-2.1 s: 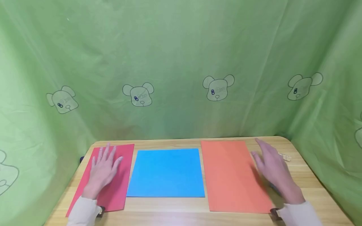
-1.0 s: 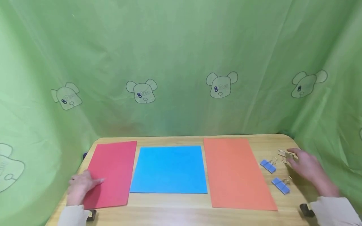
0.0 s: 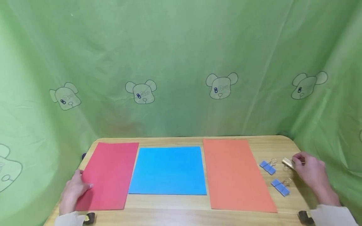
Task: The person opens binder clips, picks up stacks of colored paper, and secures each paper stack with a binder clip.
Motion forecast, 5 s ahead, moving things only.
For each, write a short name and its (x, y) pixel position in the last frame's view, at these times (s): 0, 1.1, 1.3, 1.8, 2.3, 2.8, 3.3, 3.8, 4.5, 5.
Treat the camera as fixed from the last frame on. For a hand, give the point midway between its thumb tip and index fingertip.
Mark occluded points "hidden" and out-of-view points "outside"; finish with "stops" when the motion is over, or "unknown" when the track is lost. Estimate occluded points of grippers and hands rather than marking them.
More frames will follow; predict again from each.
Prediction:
red paper stack: (110, 175) (104, 167) (102, 165) (102, 159) (101, 148) (110, 152) (110, 155) (111, 161) (109, 141) (146, 142)
gold binder clip: (288, 163) (289, 166) (289, 166) (291, 164) (291, 154) (281, 139) (265, 138) (262, 145) (259, 147) (259, 147)
right hand: (301, 157) (302, 156) (301, 156) (299, 157) (300, 148) (294, 135) (279, 134) (275, 140) (272, 142) (273, 143)

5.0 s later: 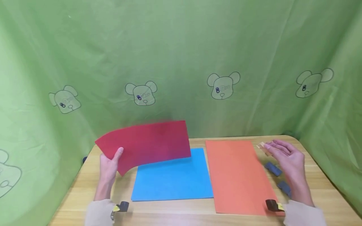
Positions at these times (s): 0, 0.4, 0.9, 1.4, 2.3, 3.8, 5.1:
red paper stack: (147, 144) (155, 152) (157, 151) (156, 151) (159, 151) (174, 154) (180, 156)
gold binder clip: (264, 148) (264, 148) (261, 149) (260, 151) (253, 149) (240, 143) (228, 146)
left hand: (131, 146) (142, 154) (145, 156) (144, 157) (146, 155) (160, 157) (165, 159)
right hand: (277, 143) (277, 143) (274, 145) (268, 147) (263, 148) (258, 141) (245, 143)

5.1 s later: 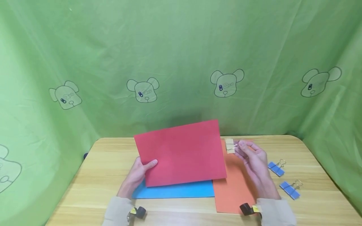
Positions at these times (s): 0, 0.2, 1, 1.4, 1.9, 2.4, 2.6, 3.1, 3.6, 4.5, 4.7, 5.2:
red paper stack: (182, 154) (182, 154) (183, 155) (184, 156) (184, 156) (183, 155) (183, 155) (183, 155) (184, 154) (187, 162) (188, 165) (193, 175)
gold binder clip: (230, 146) (229, 146) (223, 148) (222, 149) (222, 150) (221, 148) (221, 148) (221, 147) (221, 146) (222, 147) (223, 148) (223, 151)
left hand: (167, 157) (167, 157) (168, 158) (169, 157) (169, 157) (168, 157) (168, 157) (169, 157) (168, 157) (167, 159) (166, 160) (171, 170)
right hand: (248, 142) (248, 142) (240, 144) (240, 144) (239, 145) (239, 144) (238, 144) (238, 144) stops

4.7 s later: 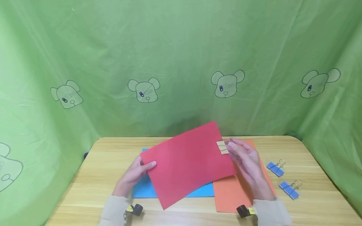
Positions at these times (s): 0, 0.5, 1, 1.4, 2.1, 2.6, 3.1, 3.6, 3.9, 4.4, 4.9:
red paper stack: (189, 164) (193, 175) (199, 189) (200, 194) (191, 185) (169, 167) (146, 158) (126, 157) (118, 159) (110, 168) (109, 173)
gold binder clip: (223, 148) (223, 151) (217, 158) (215, 162) (201, 146) (173, 126) (149, 120) (130, 120) (122, 123) (114, 132) (115, 141)
left hand: (167, 160) (171, 170) (189, 181) (194, 182) (182, 169) (158, 151) (135, 145) (114, 147) (105, 150) (98, 156) (99, 161)
right hand: (238, 142) (236, 142) (227, 147) (224, 151) (245, 145) (271, 147) (280, 159) (284, 162) (286, 159) (285, 160) (284, 162)

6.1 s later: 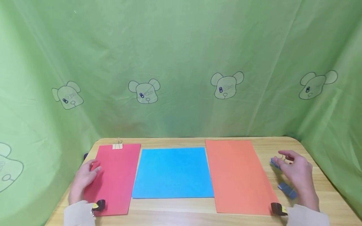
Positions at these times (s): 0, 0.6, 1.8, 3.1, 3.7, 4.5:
blue paper stack: (173, 172) (173, 172) (175, 172) (170, 169) (163, 148) (169, 155)
left hand: (110, 161) (139, 157) (160, 160) (154, 154) (145, 141) (153, 145)

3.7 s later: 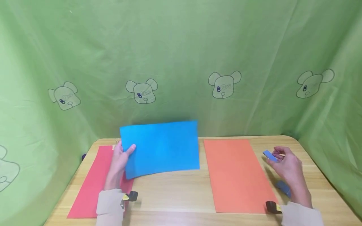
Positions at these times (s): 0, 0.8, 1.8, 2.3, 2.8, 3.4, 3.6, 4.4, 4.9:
blue paper stack: (161, 148) (167, 154) (164, 139) (164, 139) (163, 139) (163, 139) (165, 143) (167, 144) (168, 143)
blue binder clip: (270, 156) (270, 156) (269, 156) (268, 157) (268, 156) (268, 157) (269, 156) (265, 153) (262, 149)
left hand: (143, 141) (151, 145) (152, 150) (152, 149) (150, 151) (152, 148) stops

